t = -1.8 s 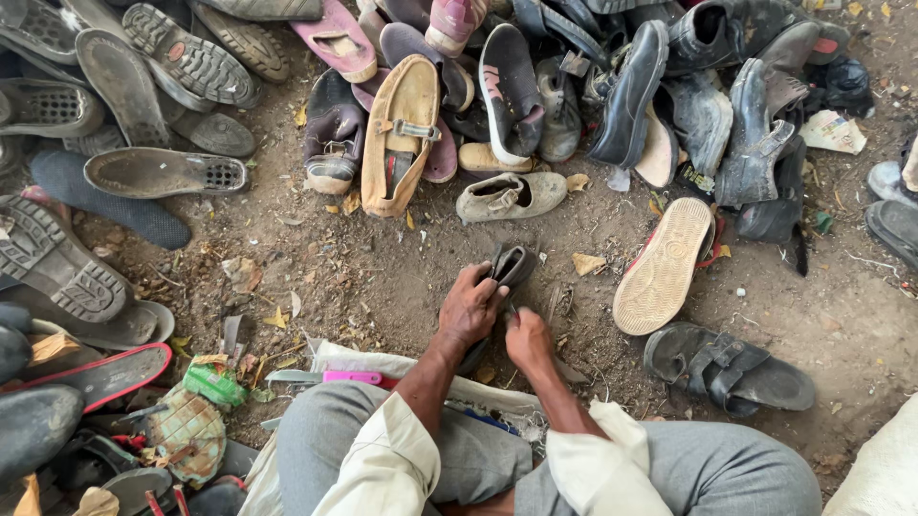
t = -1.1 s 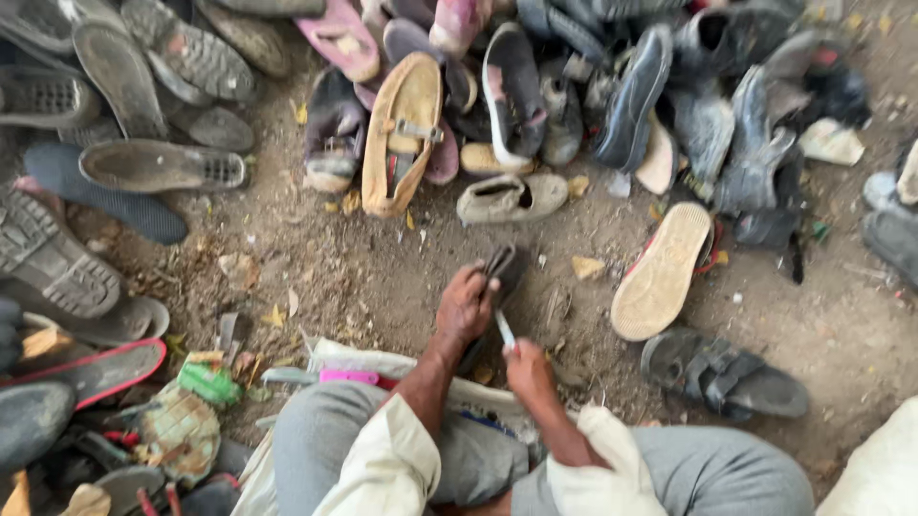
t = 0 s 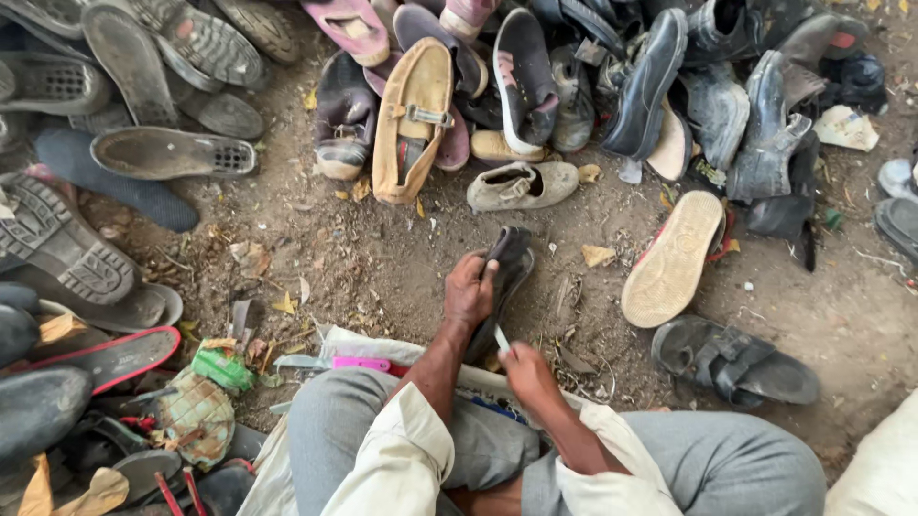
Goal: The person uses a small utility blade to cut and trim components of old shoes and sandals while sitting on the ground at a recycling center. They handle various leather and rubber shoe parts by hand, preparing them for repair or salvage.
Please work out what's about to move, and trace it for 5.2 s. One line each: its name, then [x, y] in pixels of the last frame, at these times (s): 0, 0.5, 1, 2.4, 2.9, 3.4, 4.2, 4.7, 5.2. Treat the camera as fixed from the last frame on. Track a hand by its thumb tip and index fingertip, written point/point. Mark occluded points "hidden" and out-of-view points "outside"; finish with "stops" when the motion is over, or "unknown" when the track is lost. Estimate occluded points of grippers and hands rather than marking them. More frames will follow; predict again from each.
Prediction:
utility knife with red handle: [502, 341] [513, 320] [514, 345] [497, 355] [516, 333] [525, 314] [519, 297] [522, 315] [522, 308]
worn dark leather shoe: [501, 284] [495, 266] [492, 267] [495, 306] [462, 262] [456, 251] [441, 308] stops
left hand: [494, 262]/[488, 263] [483, 248]/[478, 250] [485, 240]/[479, 244] [501, 263]/[494, 249] [516, 326]/[502, 295] [528, 287]/[507, 280] [509, 290]/[495, 277] [511, 272]/[500, 274] [513, 274]/[502, 274]
right hand: [502, 353]/[507, 366] [520, 327]/[518, 337] [526, 357]/[522, 370] [499, 355]/[497, 362] [519, 333]/[520, 342] [530, 325]/[529, 341] [522, 302]/[523, 313] [534, 334]/[534, 339] [529, 321]/[530, 331]

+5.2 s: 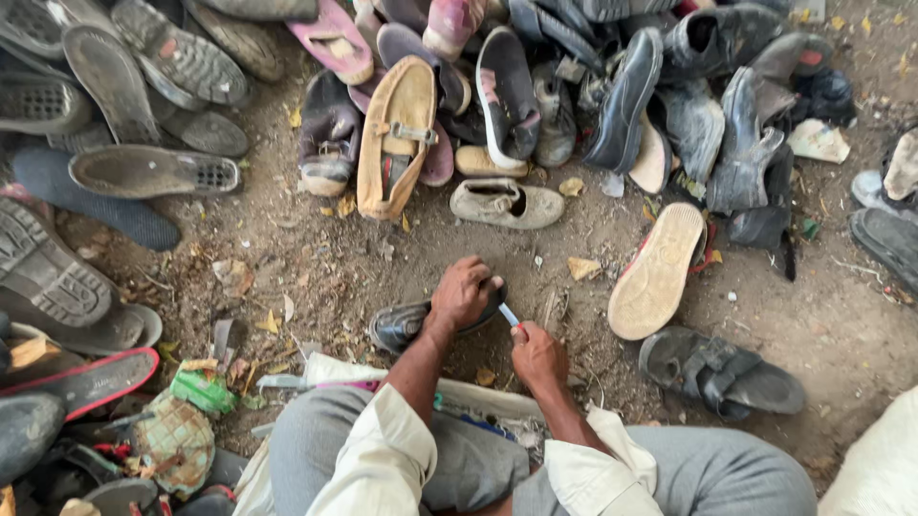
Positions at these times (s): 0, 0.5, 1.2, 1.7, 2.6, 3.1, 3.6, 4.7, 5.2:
utility knife with red handle: [509, 315] [504, 318] [503, 314] [497, 311] [495, 318] [486, 334] [483, 334] [497, 325] [570, 310]
worn dark leather shoe: [427, 315] [430, 314] [442, 315] [467, 309] [480, 290] [479, 288] [480, 290] [481, 272] hidden
left hand: [499, 282]/[488, 282] [501, 276]/[490, 275] [492, 256]/[479, 264] [500, 280]/[490, 268] [498, 259]/[487, 254] [494, 250]/[482, 250] [494, 247]/[481, 249] [480, 231]/[467, 238] [305, 292]/[298, 286]
right hand: [517, 328]/[518, 338] [506, 329]/[510, 340] [507, 329]/[511, 337] [502, 324]/[503, 330] [495, 330]/[497, 339] [489, 353]/[488, 361] [486, 358]/[482, 373] [504, 344]/[504, 352] [583, 335]/[578, 341]

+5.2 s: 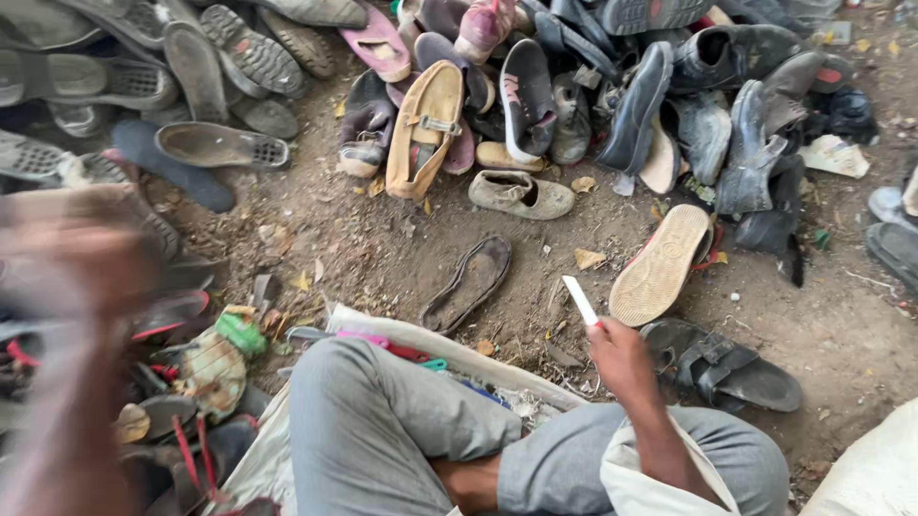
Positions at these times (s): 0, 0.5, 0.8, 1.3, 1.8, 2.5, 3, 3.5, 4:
utility knife with red handle: [581, 302] [510, 314] [507, 312] [491, 304] [522, 272] [625, 279] [547, 277] hidden hidden
dark rubber shoe sole: [468, 285] [468, 285] [486, 278] [484, 270] [467, 286] [498, 305] hidden hidden hidden
black lace-up shoe: [635, 109] [635, 109] [635, 109] [635, 109] [635, 109] [635, 109] [635, 109] [663, 99] [512, 210]
left hand: [342, 261]/[337, 255] [443, 300]/[429, 283] [477, 307]/[460, 286] [477, 295]/[459, 275] [344, 243]/[325, 233] [456, 335]/[470, 302] [486, 120]/[481, 90] [648, 161]/[630, 148] [473, 270]/[474, 263]
right hand: [591, 327]/[586, 333] [522, 324]/[522, 323] [519, 327]/[519, 329] [504, 318]/[495, 322] [526, 295]/[521, 291] [589, 285]/[601, 283] [533, 297]/[538, 291] [513, 316]/[513, 319] [503, 343]/[504, 345]

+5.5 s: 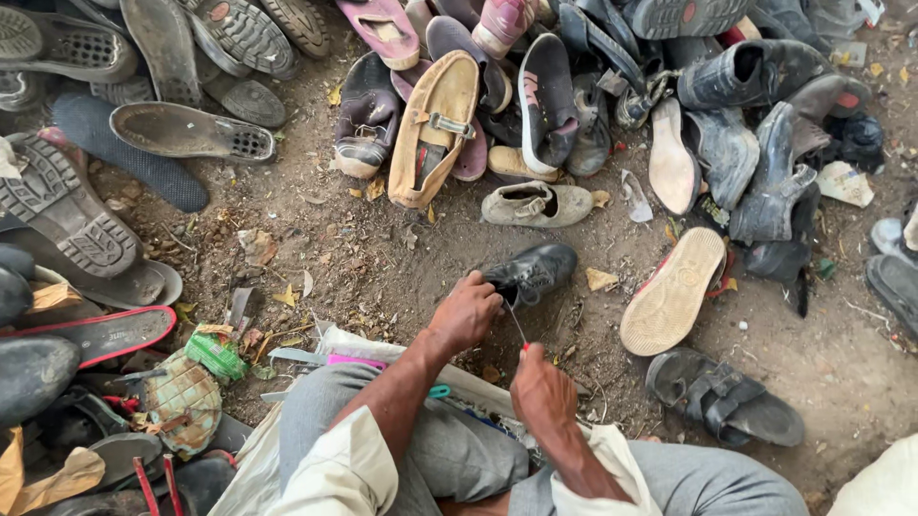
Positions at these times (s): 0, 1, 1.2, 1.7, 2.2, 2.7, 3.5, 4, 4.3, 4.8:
utility knife with red handle: [518, 328] [512, 335] [511, 333] [508, 329] [499, 340] [487, 347] hidden hidden hidden [540, 373]
left hand: [500, 314]/[494, 312] [499, 309]/[492, 313] [501, 316]/[494, 317] [506, 300]/[496, 305] [507, 301]/[497, 308] [507, 302]/[498, 305] [489, 340]/[498, 330] [555, 347]/[554, 340] [555, 343]/[550, 335] [557, 328]/[551, 322]
right hand: [526, 353]/[529, 363] [512, 353]/[518, 361] [504, 332]/[507, 332] [508, 328]/[510, 341] [499, 360]/[488, 362] [483, 355]/[483, 367] [493, 355]/[486, 362] [545, 346]/[542, 347] [553, 354]/[544, 358] [541, 390]/[540, 408]

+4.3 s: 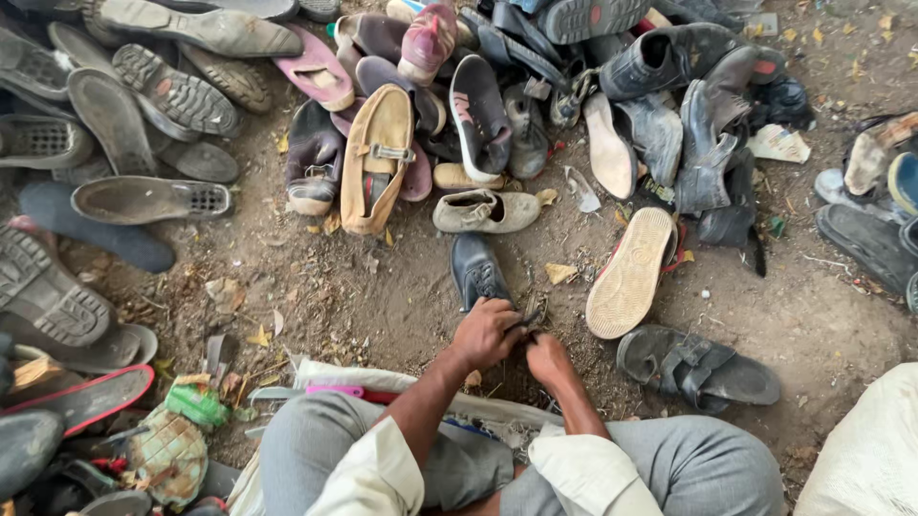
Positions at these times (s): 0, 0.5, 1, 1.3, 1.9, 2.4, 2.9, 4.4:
utility knife with red handle: hidden [523, 365] [515, 365] [509, 359] [502, 360] hidden hidden hidden
black lace-up shoe: [483, 282] [488, 286] [491, 286] [491, 281] [491, 282] [492, 281] [486, 287] [458, 304]
left hand: [524, 331]/[519, 324] [525, 317]/[520, 312] [525, 318]/[522, 311] [526, 314]/[524, 309] [519, 295]/[519, 294] [510, 267]/[512, 270] [496, 323]/[493, 322] [502, 281]/[492, 279]
right hand: [533, 345]/[527, 351] [525, 380]/[528, 398] [514, 381]/[515, 395] [508, 371]/[507, 383] [494, 367]/[489, 385] [499, 356]/[487, 367] [498, 348]/[491, 358] [493, 350]/[492, 350]

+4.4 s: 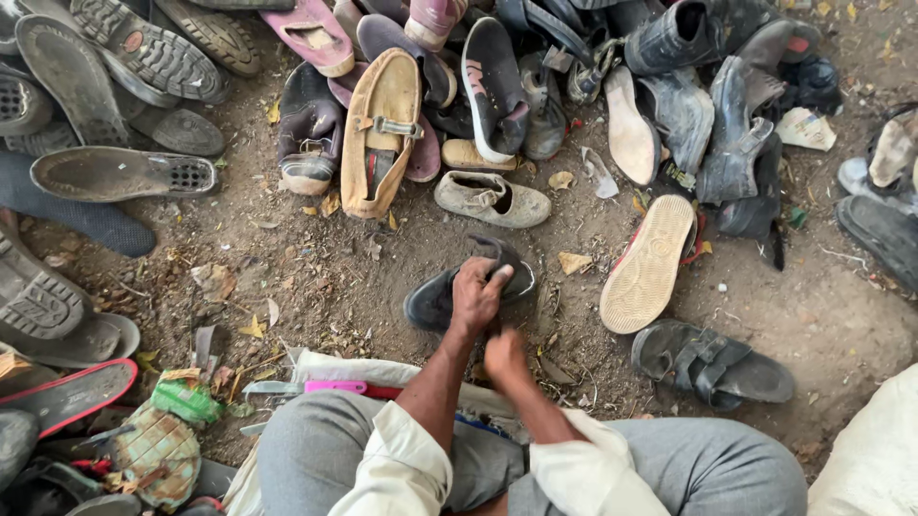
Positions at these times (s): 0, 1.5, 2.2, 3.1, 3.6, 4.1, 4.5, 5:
utility knife with red handle: hidden hidden [481, 364] [494, 316] [498, 321] [495, 338] [482, 338] [492, 329]
black lace-up shoe: [462, 292] [491, 269] [492, 274] [439, 272] [440, 274] [441, 274] [439, 265] [432, 278]
left hand: [510, 269]/[498, 265] [503, 289]/[486, 269] [497, 280]/[484, 270] [447, 255]/[403, 241] [478, 275]/[462, 270] [477, 268]/[463, 272] [478, 263]/[464, 269] [478, 252]/[456, 264]
right hand: [495, 335]/[492, 335] [500, 339]/[502, 339] [487, 371]/[486, 390] [503, 327]/[505, 332] [509, 334]/[513, 349] [502, 347]/[508, 359] [484, 346]/[488, 357] [492, 334]/[490, 342]

